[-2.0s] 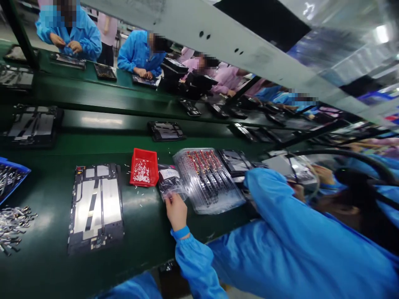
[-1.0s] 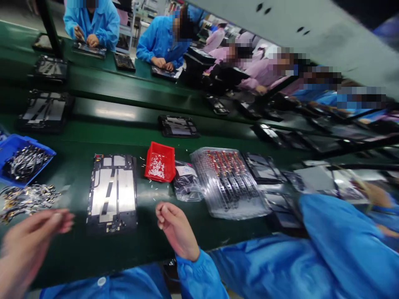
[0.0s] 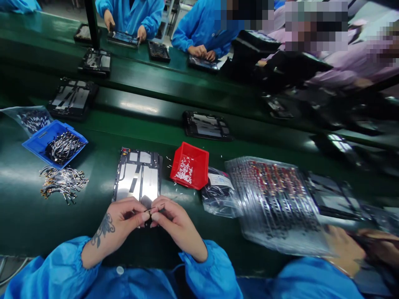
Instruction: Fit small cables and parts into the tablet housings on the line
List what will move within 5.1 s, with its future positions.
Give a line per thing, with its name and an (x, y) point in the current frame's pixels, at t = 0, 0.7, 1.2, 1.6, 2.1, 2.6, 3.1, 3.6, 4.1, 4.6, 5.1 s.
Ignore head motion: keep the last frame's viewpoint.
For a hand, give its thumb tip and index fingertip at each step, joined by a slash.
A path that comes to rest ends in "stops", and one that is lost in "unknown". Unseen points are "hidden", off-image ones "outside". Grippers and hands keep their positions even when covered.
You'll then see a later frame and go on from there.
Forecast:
thin black cable: (153, 210) (144, 198) (146, 200) (145, 194) (197, 173) (191, 163) (194, 165) (192, 165) (184, 169) (158, 174) (125, 185)
left hand: (148, 212)/(146, 223) (140, 198)/(138, 196) (141, 205)/(144, 202) (145, 193)/(139, 191) (200, 191)/(194, 180) (191, 166)/(194, 166) (190, 172)/(193, 169) (190, 167)/(194, 172) (184, 165)/(187, 169) (159, 169)/(161, 165) (121, 192)/(125, 191)
right hand: (152, 213)/(151, 217) (148, 198)/(142, 203) (148, 198)/(143, 206) (149, 198)/(145, 205) (206, 163)/(205, 174) (197, 169)/(190, 165) (204, 157)/(197, 166) (197, 168)/(189, 167) (206, 163)/(200, 165) (158, 174)/(156, 179) (122, 187)/(130, 191)

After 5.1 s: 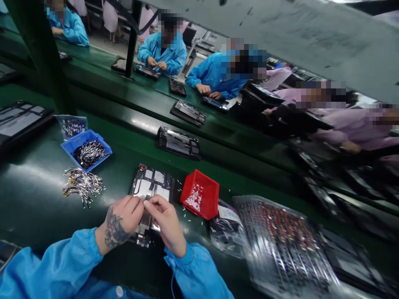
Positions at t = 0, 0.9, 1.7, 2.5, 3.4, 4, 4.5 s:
tablet housing with silver panels: (150, 201) (150, 201) (150, 201) (150, 201) (150, 201) (148, 206) (153, 154)
tablet housing with silver panels: (178, 143) (178, 143) (178, 143) (178, 143) (178, 143) (148, 130) (167, 111)
thin black cable: (145, 199) (133, 194) (134, 192) (138, 189) (139, 187) (139, 186) hidden
left hand: (141, 205)/(142, 205) (130, 189)/(130, 196) (133, 194)/(130, 191) (131, 195)/(142, 192) (130, 194)/(141, 193) (143, 252)/(152, 223) (145, 177)/(151, 163)
right hand: (145, 200)/(148, 206) (137, 193)/(143, 200) (139, 185)/(138, 184) (143, 185)/(143, 186) (145, 174)/(152, 176) (160, 133)/(163, 136) (190, 115)/(185, 113)

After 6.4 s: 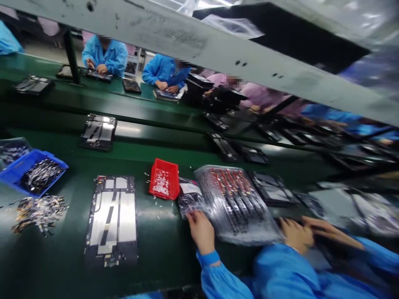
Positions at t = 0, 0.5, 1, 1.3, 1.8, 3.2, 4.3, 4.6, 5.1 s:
thin black cable: hidden hidden (87, 214) (128, 214) (132, 213) (128, 207) (141, 201) (155, 189) (178, 184)
right hand: (189, 213)/(187, 215) (189, 210)/(189, 213) (192, 219)/(190, 227) (160, 218)/(156, 227) (131, 219)/(130, 226) (131, 218)/(128, 221) (142, 200)/(137, 198) (158, 179)/(157, 177) (181, 173)/(180, 169)

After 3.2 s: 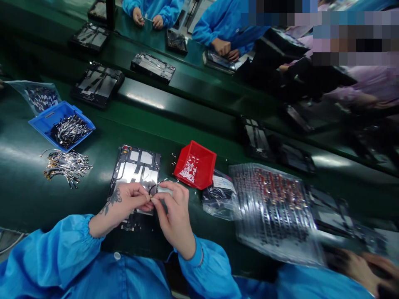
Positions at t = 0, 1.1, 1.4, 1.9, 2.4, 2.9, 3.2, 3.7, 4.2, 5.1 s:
thin black cable: (156, 187) (175, 186) (200, 177) (236, 180) (232, 163) (208, 163) (211, 161) (207, 161) (195, 160) (121, 198)
left hand: (157, 198)/(150, 200) (170, 198)/(165, 199) (202, 195)/(190, 186) (230, 189)/(214, 180) (231, 172)/(224, 172) (206, 166)/(211, 166) (204, 166)/(208, 166) (205, 164)/(206, 167) (199, 157)/(197, 160) (117, 200)/(116, 207)
right hand: (158, 198)/(154, 200) (178, 186)/(170, 181) (210, 167)/(205, 164) (246, 167)/(241, 160) (234, 159)/(232, 152) (212, 164)/(204, 164) (223, 154)/(211, 162) (212, 166)/(201, 162) (207, 165)/(200, 167) (124, 193)/(134, 203)

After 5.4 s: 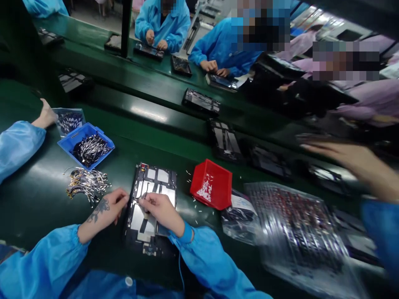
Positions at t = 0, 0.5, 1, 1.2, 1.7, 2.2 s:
thin black cable: (134, 200) (135, 199) (136, 198) (139, 195) (141, 191) (141, 191)
left hand: (129, 197)/(126, 202) (133, 200)/(129, 201) (131, 201)/(130, 198) (131, 201)/(134, 201) (131, 201)/(143, 198) (131, 202)/(143, 198)
right hand: (141, 200)/(149, 210) (140, 196)/(149, 206) (140, 190)/(140, 192) (145, 189)/(146, 192) stops

